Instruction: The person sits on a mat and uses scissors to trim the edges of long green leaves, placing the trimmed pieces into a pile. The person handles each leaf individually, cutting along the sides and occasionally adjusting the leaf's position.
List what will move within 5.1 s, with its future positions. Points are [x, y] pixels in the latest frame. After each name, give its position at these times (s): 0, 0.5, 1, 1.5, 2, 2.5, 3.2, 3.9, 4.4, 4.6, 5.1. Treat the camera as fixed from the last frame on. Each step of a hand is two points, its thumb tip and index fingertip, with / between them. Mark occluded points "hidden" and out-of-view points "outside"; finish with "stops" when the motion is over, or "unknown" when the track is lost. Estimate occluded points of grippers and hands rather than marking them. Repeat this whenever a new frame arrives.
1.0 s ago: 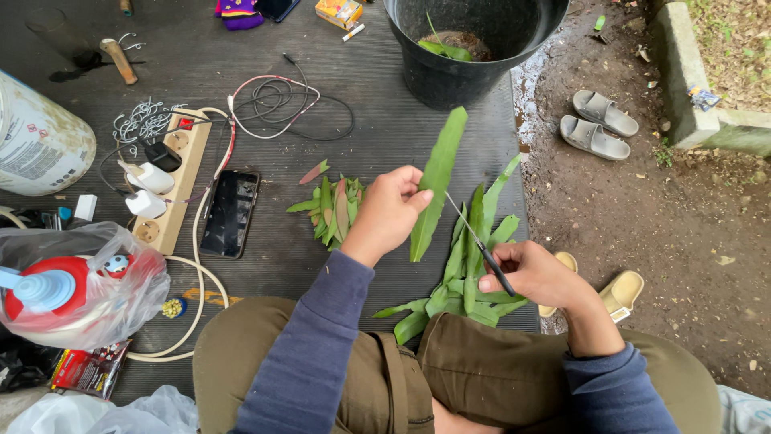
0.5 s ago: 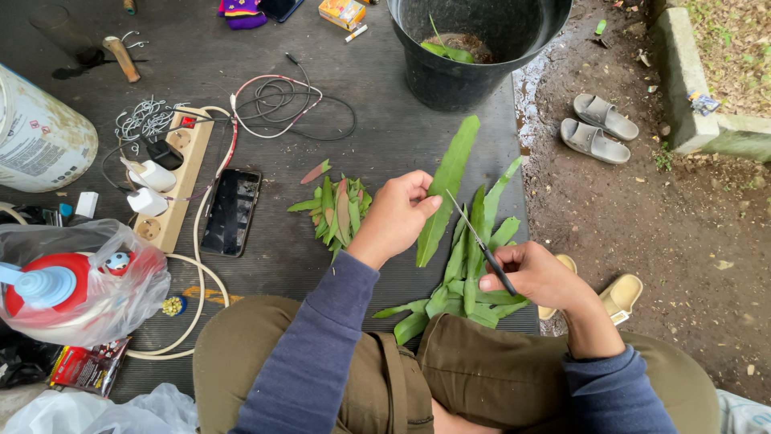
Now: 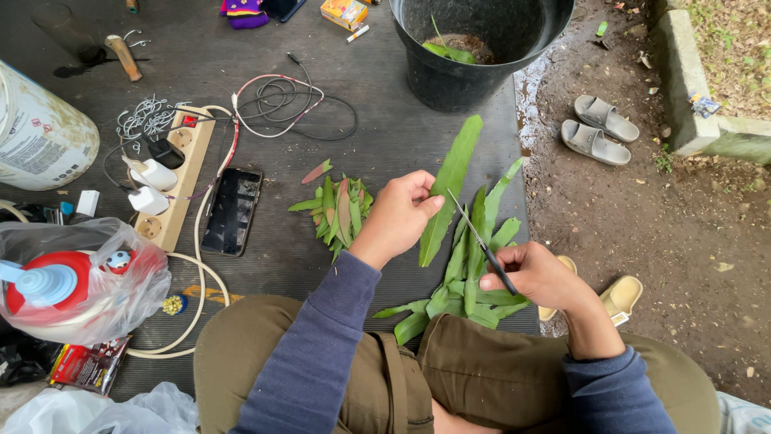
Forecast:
long green leaf: [449, 188] [450, 189] [456, 174] [463, 192] [470, 204] [455, 169] [460, 169] [451, 172] [444, 229] [447, 240] [445, 245]
left hand: [441, 199]/[442, 196] [442, 198]/[440, 196] [460, 212]/[433, 175] [443, 189]/[446, 188] [465, 216]/[467, 199] [449, 191]/[449, 184] [452, 193]/[454, 188] [444, 201]/[455, 165] [455, 213]/[463, 199] [460, 223]/[461, 210] [462, 225]/[458, 217]
right hand: [482, 284]/[501, 286] [482, 282]/[502, 286] [479, 274]/[503, 281] [478, 276]/[487, 264] [479, 276]/[490, 269] [482, 279]/[498, 283] [485, 278]/[498, 284] [488, 285]/[495, 290] [491, 303]/[498, 291] [495, 299]/[497, 289] [497, 294]/[503, 298]

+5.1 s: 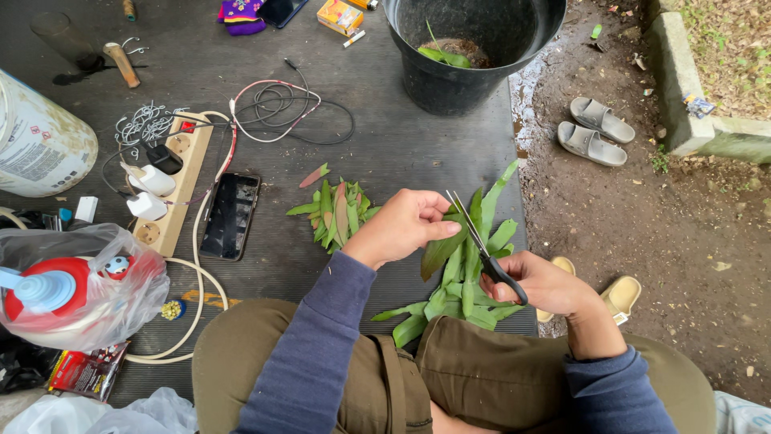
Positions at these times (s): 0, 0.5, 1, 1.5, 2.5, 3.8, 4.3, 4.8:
black-handled scissors: [485, 254] [485, 254] [484, 254] [483, 254] [474, 241] [534, 210] [530, 211] [526, 211]
long green leaf: [442, 246] [443, 246] [441, 246] [436, 245] hidden [347, 218] stops
left hand: [458, 226]/[454, 218] [456, 227]/[454, 216] [457, 228]/[452, 217] [451, 228]/[447, 215] [353, 212]/[353, 210] [452, 274]/[439, 258] [449, 269]/[445, 262] [451, 244]/[454, 236]
right hand: [494, 295]/[500, 298] [495, 297]/[491, 297] [493, 295]/[505, 299] [485, 294]/[502, 300] [471, 266]/[477, 273] [509, 222]/[517, 242] [505, 221]/[515, 242] [497, 227]/[488, 238]

